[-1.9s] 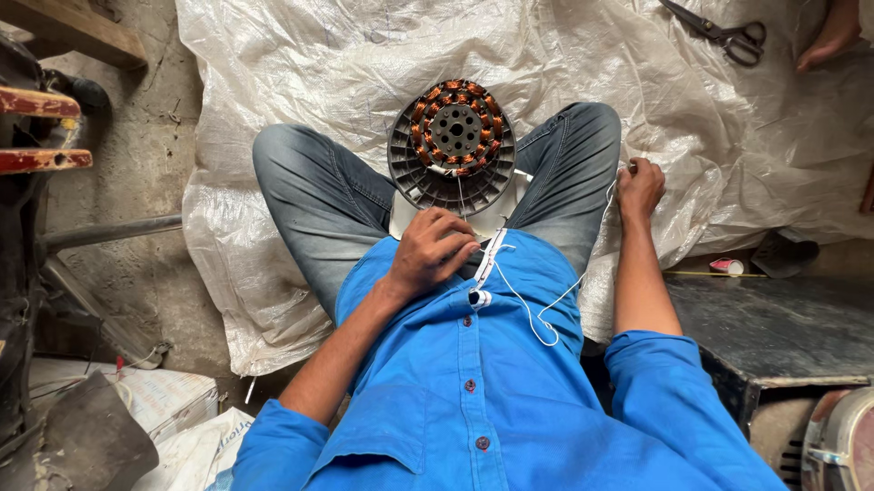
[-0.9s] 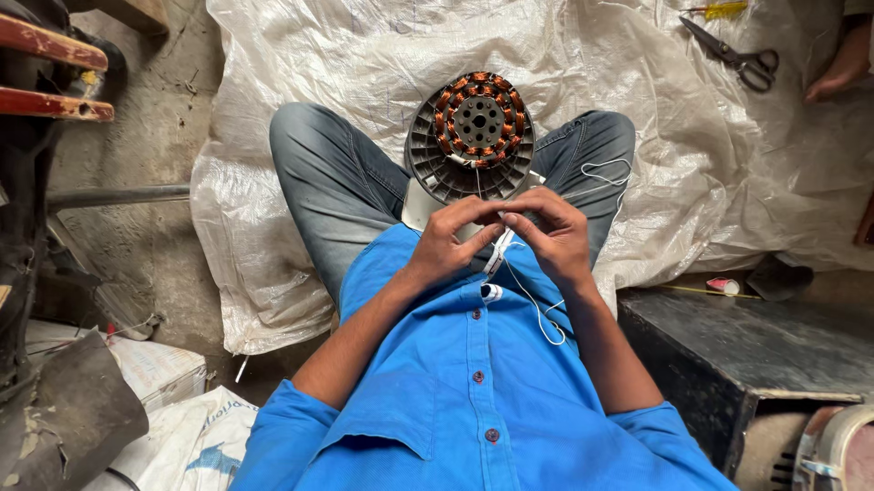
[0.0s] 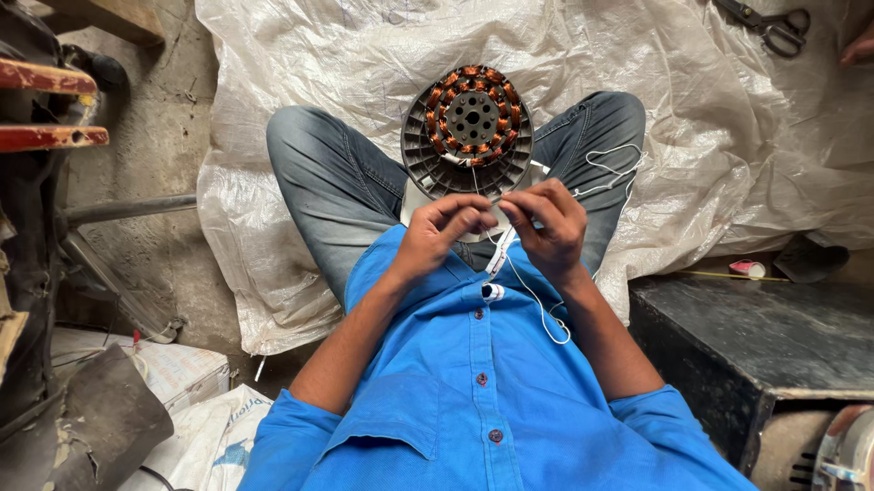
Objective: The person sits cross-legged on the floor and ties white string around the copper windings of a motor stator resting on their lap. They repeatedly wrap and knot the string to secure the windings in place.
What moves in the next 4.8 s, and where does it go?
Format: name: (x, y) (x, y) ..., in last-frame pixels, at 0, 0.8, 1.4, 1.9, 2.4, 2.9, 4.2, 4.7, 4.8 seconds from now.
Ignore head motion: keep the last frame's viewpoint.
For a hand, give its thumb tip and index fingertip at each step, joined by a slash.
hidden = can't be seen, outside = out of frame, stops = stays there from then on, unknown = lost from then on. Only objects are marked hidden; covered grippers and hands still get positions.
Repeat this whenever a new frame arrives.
white string: (497, 245) (486, 226) (484, 213) (473, 184) (471, 179) (477, 193) (452, 217) (454, 211) (453, 204)
left hand: (469, 212)/(483, 205) (472, 199)/(467, 198) (463, 168)/(458, 129) (463, 167)/(456, 133) (464, 166)/(465, 145) (464, 172)/(465, 151) (505, 272)/(518, 258) (508, 287)/(515, 283) (496, 259)/(509, 254)
right hand: (498, 205)/(507, 194) (500, 203)/(504, 198) (500, 142)/(501, 139) (490, 140)/(493, 137) (474, 131)/(482, 125) (474, 132)/(480, 126) (454, 320)/(437, 284) (482, 191)/(473, 190) (500, 181)/(488, 178)

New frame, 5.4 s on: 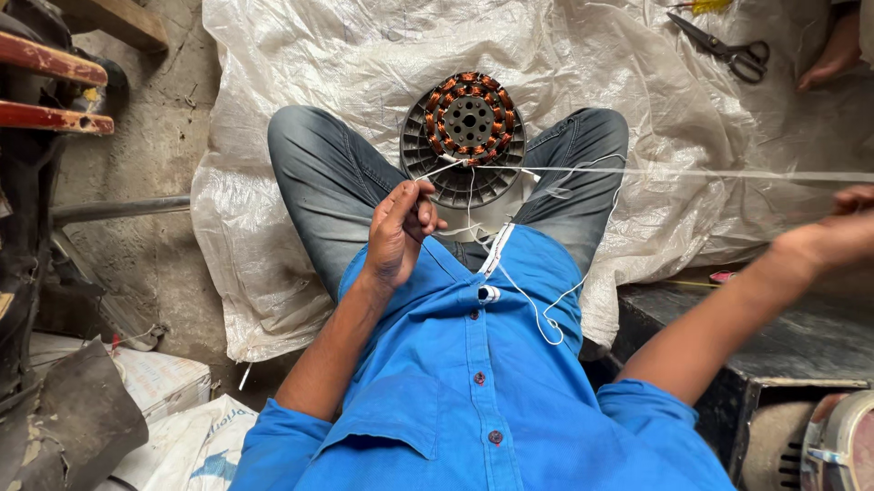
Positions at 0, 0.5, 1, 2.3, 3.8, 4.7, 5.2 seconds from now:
white string: (526, 169) (473, 173) (525, 165) (478, 185) (476, 174) (466, 140) (481, 131)
left hand: (410, 187)/(432, 190) (437, 198)/(457, 202) (432, 198)/(455, 199) (454, 216)/(477, 217) (445, 212)/(476, 215) (446, 39)/(428, 31) (462, 166)/(478, 152)
right hand: (806, 147)/(825, 141) (496, 180)/(509, 167) (757, 140)/(763, 140) (517, 169)/(524, 165) (564, 175)/(571, 161) (476, 187)/(478, 178) (487, 178)/(487, 171)

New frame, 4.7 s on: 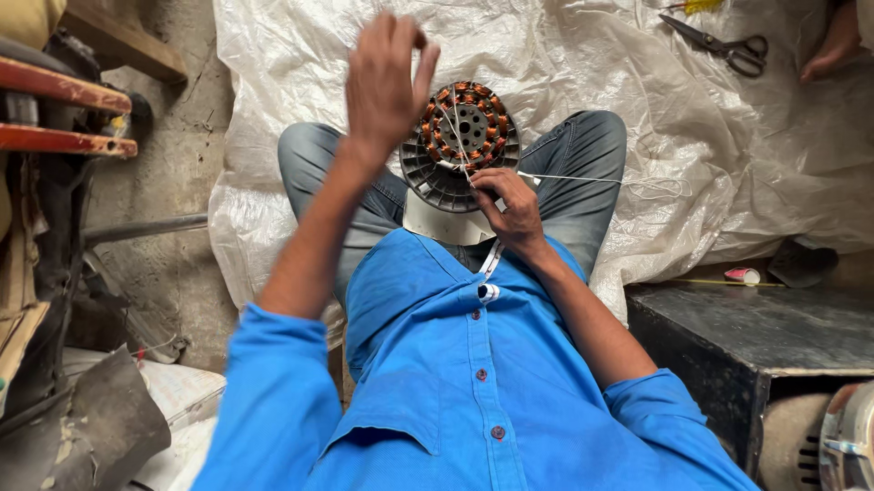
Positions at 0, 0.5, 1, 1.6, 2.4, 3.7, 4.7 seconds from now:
white string: (462, 147) (476, 139) (464, 146) (463, 147) (461, 146) (456, 127) (472, 219)
left hand: (439, 54)/(422, 47) (459, 173)/(474, 158) (457, 174)/(461, 161) (454, 175)/(461, 163) (461, 173)/(460, 162) stops
right hand: (474, 193)/(475, 184) (484, 184)/(484, 178) (473, 190)/(475, 183) (482, 181)/(483, 177) (474, 184)/(474, 179) (459, 143)/(460, 134) (527, 322)/(518, 323)

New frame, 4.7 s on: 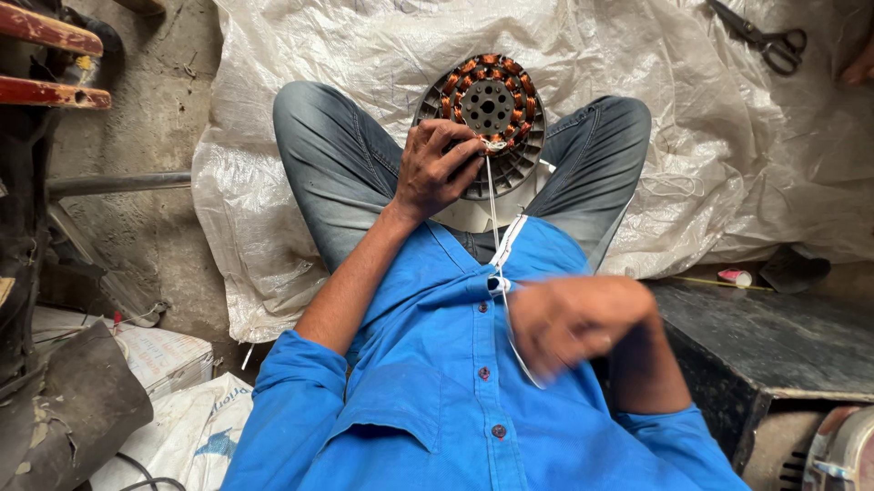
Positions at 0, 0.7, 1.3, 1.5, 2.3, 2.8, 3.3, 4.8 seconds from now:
white string: (493, 218) (473, 204) (487, 248) (487, 245) (508, 241) (506, 249) (515, 268) (523, 219)
left hand: (479, 160)/(480, 146) (481, 162)/(481, 148) (482, 165)/(480, 149) (480, 165)/(480, 149) (482, 163)/(481, 150) (479, 165)/(482, 150) (491, 224)/(498, 215) (492, 191)/(495, 189)
right hand: (547, 338)/(535, 336) (486, 249)/(488, 247) (480, 180)/(493, 173) (484, 182)/(490, 179) (528, 171)/(516, 187) (498, 193)/(493, 202) (683, 84)/(677, 87) (620, 182)/(617, 172)

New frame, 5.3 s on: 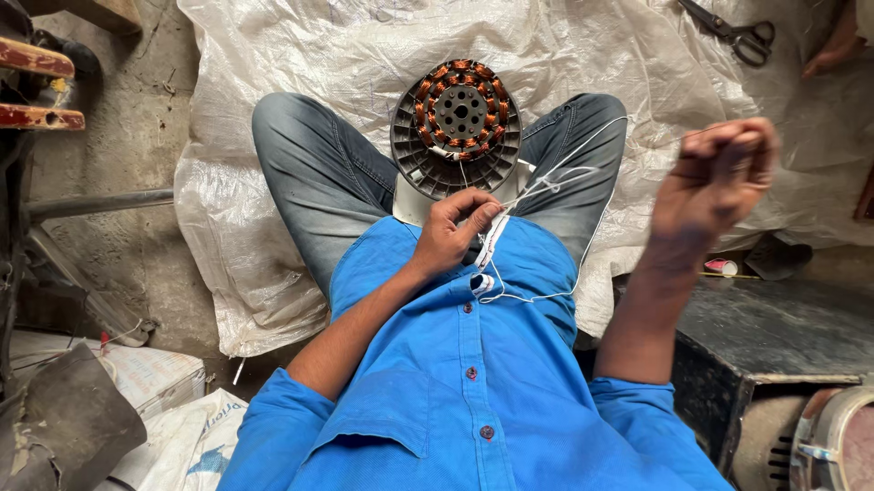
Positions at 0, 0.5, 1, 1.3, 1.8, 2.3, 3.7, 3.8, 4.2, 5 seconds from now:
white string: (526, 195) (549, 179) (483, 245) (481, 242) (476, 225) (472, 225) (475, 232) (475, 232) (482, 244) (470, 233)
left hand: (497, 209)/(502, 209) (505, 221)/(514, 201) (463, 218)/(468, 208) (463, 209)/(466, 200) (458, 212)/(464, 209) (469, 180)/(459, 174) (454, 171)/(449, 165) (456, 173)/(448, 160) (458, 176)/(465, 163) (450, 168)/(450, 157)
right hand: (744, 148)/(743, 135) (645, 170)/(634, 158) (476, 217)/(473, 203) (487, 208)/(488, 196) (486, 211)/(484, 200) (479, 149)/(485, 148) (466, 135)/(476, 130) (465, 136)/(474, 131) (463, 137)/(470, 128) (458, 138)/(463, 130)

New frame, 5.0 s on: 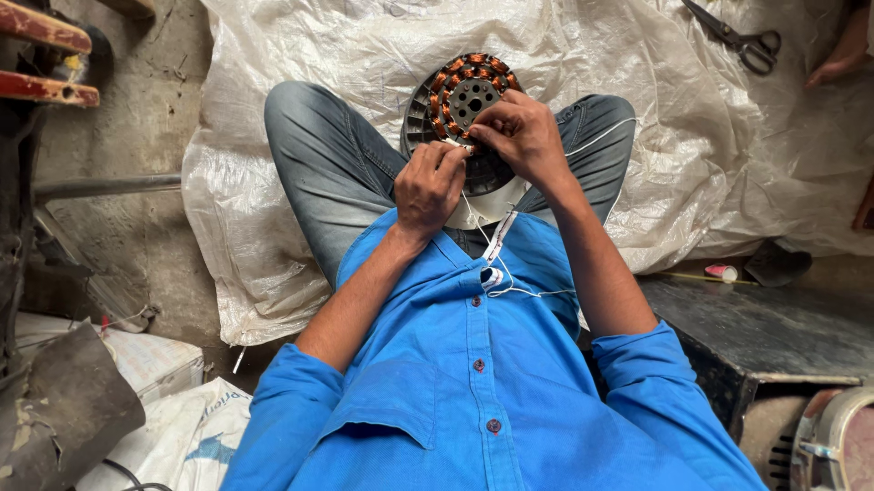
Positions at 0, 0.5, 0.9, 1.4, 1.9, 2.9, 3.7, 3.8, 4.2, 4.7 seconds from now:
white string: (481, 229) (482, 233) (501, 263) (485, 194) (469, 209) (488, 201) (456, 232) (447, 248) (437, 233) (452, 231)
left hand: (463, 163)/(465, 152) (476, 171)/(476, 162) (483, 216)/(481, 207) (502, 253)/(506, 243) (514, 228)/(525, 218) (491, 254)/(506, 218) (520, 223)/(533, 190) (496, 207)/(505, 176) (514, 247)/(525, 233) (531, 302)/(541, 290)
right hand: (473, 134)/(478, 126) (473, 136)/(479, 125) (469, 208)/(472, 189) (513, 166)/(526, 147) (445, 300)/(450, 272) (510, 253)/(500, 226) (462, 352)/(484, 334) (471, 360)/(494, 340) (525, 230)/(512, 235) (463, 186)/(466, 183)

